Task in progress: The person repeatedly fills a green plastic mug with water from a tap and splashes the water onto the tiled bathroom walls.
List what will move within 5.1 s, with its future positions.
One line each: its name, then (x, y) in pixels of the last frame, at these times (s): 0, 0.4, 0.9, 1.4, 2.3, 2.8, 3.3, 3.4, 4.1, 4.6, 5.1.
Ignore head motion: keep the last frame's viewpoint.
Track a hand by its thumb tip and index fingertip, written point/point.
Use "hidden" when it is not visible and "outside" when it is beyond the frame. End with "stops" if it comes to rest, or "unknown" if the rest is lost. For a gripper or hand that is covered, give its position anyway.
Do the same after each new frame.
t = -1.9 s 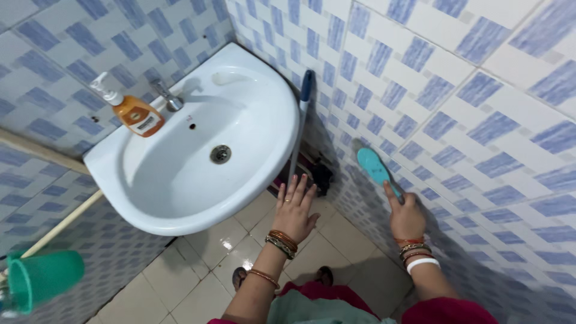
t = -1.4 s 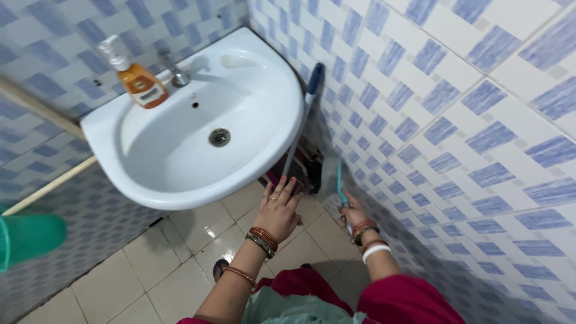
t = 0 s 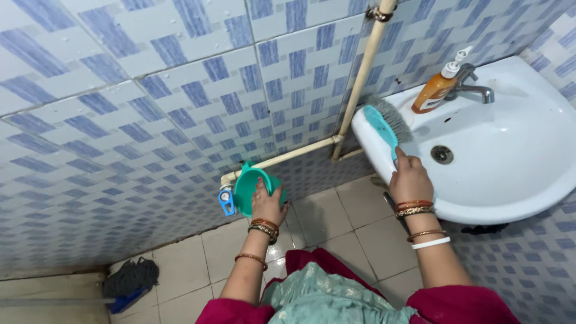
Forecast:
green plastic mug: (256, 191) (258, 198) (321, 254) (291, 292) (206, 236) (207, 241) (204, 244) (204, 245) (204, 249) stops
blue plastic tap handle: (227, 202) (227, 202) (227, 202) (227, 202) (228, 218) (231, 217) (233, 214) (233, 215) stops
left hand: (287, 206)/(281, 184) (275, 209)/(284, 201) (308, 245)/(324, 250) (280, 261)/(280, 259) (229, 227)/(235, 210) (237, 224)/(232, 208) stops
right hand: (397, 173)/(397, 148) (382, 202)/(392, 178) (377, 275)/(388, 249) (328, 284)/(333, 260) (245, 249)/(251, 239) (251, 250)/(253, 242) (245, 252)/(248, 242) stops

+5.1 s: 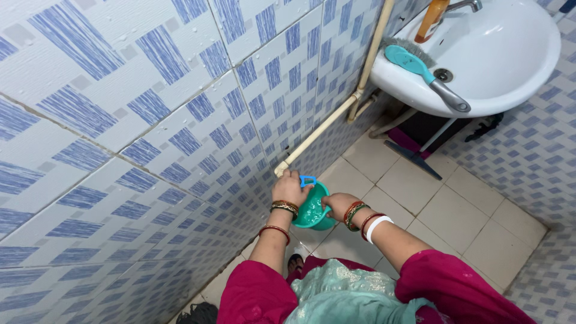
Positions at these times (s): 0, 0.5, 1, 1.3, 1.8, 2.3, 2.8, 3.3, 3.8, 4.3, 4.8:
green plastic mug: (312, 207) (313, 208) (313, 208) (309, 208) (306, 206) (305, 204) (302, 200) (303, 203) stops
blue plastic tap handle: (307, 181) (306, 181) (303, 178) (297, 175) stops
left hand: (312, 187)/(296, 177) (312, 186)/(296, 177) (308, 186)/(294, 170) (290, 207)/(275, 195) (292, 215)/(287, 202) (287, 206)/(284, 194) (287, 210)/(282, 198) stops
right hand: (328, 217)/(325, 208) (328, 218)/(326, 209) (329, 218)/(327, 210) (326, 220)/(324, 211) (325, 218)/(323, 209) (330, 208)/(321, 202) (325, 205)/(319, 196) (328, 210)/(320, 201) stops

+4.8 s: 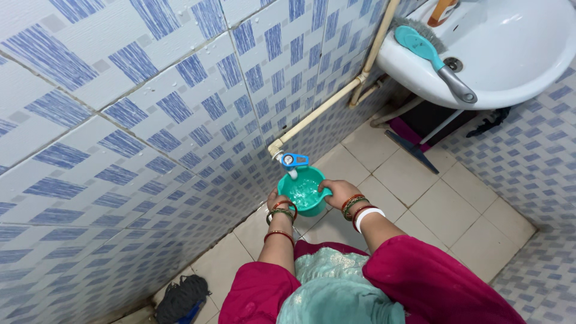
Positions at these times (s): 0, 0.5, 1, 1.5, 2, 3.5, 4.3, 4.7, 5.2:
green plastic mug: (302, 191) (303, 190) (304, 189) (304, 190) (305, 191) (304, 190) (300, 186) (316, 184) (313, 187)
blue plastic tap handle: (295, 160) (295, 160) (295, 160) (295, 160) (295, 160) (295, 160) (295, 160) (307, 158) (302, 151)
left hand: (286, 197)/(282, 184) (286, 197)/(282, 183) (287, 196)/(282, 182) (288, 197)/(281, 184) (288, 198)/(282, 184) (287, 193)/(283, 179) (283, 191)/(280, 176) (302, 153)/(286, 146) (313, 155)/(275, 150)
right hand: (327, 199)/(321, 190) (327, 199)/(321, 189) (328, 198)/(322, 189) (329, 199)/(322, 190) (329, 200)/(322, 191) (326, 201)/(322, 192) (317, 201)/(328, 172) (328, 201)/(338, 177) (327, 203)/(332, 178)

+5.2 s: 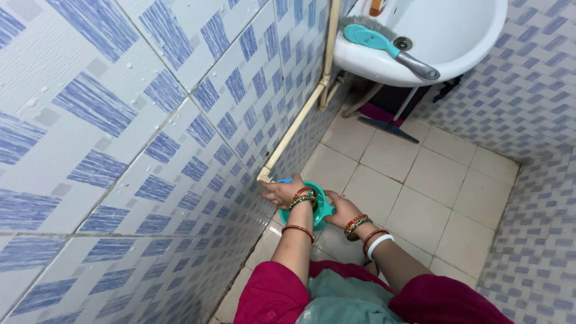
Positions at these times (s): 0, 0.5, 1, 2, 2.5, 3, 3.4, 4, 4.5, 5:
green plastic mug: (308, 207) (311, 204) (348, 197) outside outside outside outside outside outside outside
blue plastic tap handle: (285, 181) (288, 187) (277, 199) hidden hidden hidden hidden hidden hidden hidden
left hand: (297, 176)/(258, 182) (299, 190)/(274, 162) (322, 190)/(318, 166) (501, 47)/(511, 42) outside outside outside outside outside (527, 52)/(527, 45)
right hand: (326, 220)/(324, 192) (328, 217)/(329, 188) (370, 211)/(370, 184) outside unknown

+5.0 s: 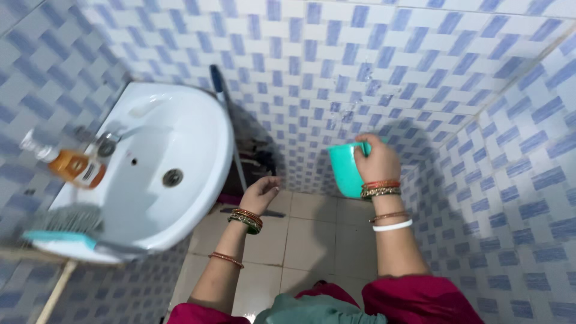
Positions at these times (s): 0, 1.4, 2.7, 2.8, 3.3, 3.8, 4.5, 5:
green plastic mug: (348, 169) outside outside outside outside outside outside outside
left hand: (277, 190)/(278, 181) outside outside outside outside outside outside outside
right hand: (357, 148)/(359, 140) outside outside outside outside outside outside outside

